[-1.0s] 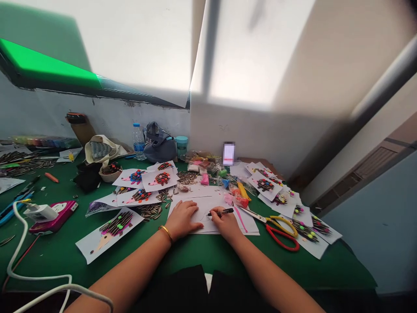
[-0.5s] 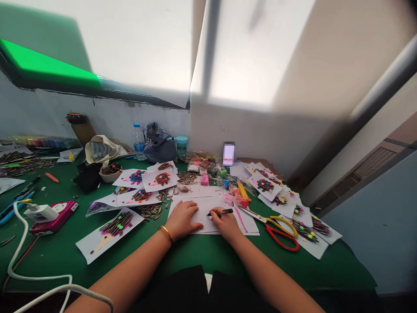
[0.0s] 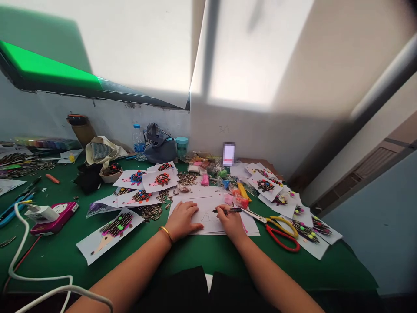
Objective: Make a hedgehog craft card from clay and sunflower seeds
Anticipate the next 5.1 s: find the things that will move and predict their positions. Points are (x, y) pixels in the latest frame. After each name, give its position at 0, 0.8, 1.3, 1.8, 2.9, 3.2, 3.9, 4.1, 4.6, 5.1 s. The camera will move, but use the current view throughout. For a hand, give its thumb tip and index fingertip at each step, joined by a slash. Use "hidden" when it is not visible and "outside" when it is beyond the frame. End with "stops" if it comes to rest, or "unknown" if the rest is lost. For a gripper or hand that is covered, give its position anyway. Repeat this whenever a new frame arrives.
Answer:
black pen: (227, 210) (219, 217) (218, 217) (230, 211) (229, 215) (228, 216) (228, 216) (229, 216) (230, 214) (232, 214)
right hand: (219, 208)/(215, 210) (210, 217)/(206, 219) (210, 217)/(205, 219) (222, 209)/(219, 212) (221, 215)/(217, 219) (221, 215)/(217, 219) (221, 216)/(218, 221) (222, 216)/(218, 220) stops

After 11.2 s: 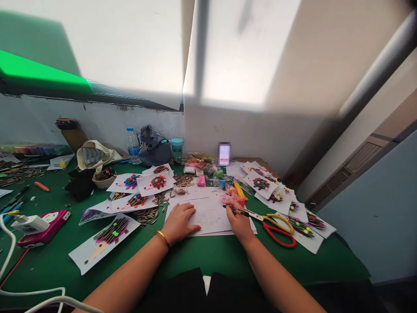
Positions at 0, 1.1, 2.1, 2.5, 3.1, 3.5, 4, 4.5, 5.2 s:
black pen: (235, 210) (218, 210) stops
right hand: (228, 207)/(225, 204) (212, 210)/(209, 212) (213, 212)/(210, 213) (213, 212)/(210, 213) (216, 213)/(212, 215) (215, 215)/(212, 217) (216, 216)/(214, 219) (214, 212)/(211, 212) (215, 211)/(211, 212)

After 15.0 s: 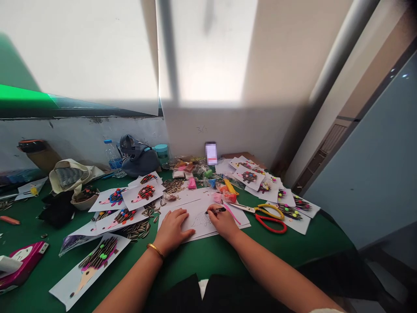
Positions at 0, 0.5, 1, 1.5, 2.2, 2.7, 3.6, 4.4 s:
right hand: (210, 211)/(207, 213) (210, 211)/(207, 212) (212, 209)/(209, 211) (213, 209)/(210, 212) (214, 211)/(211, 214) (218, 211)/(215, 215) stops

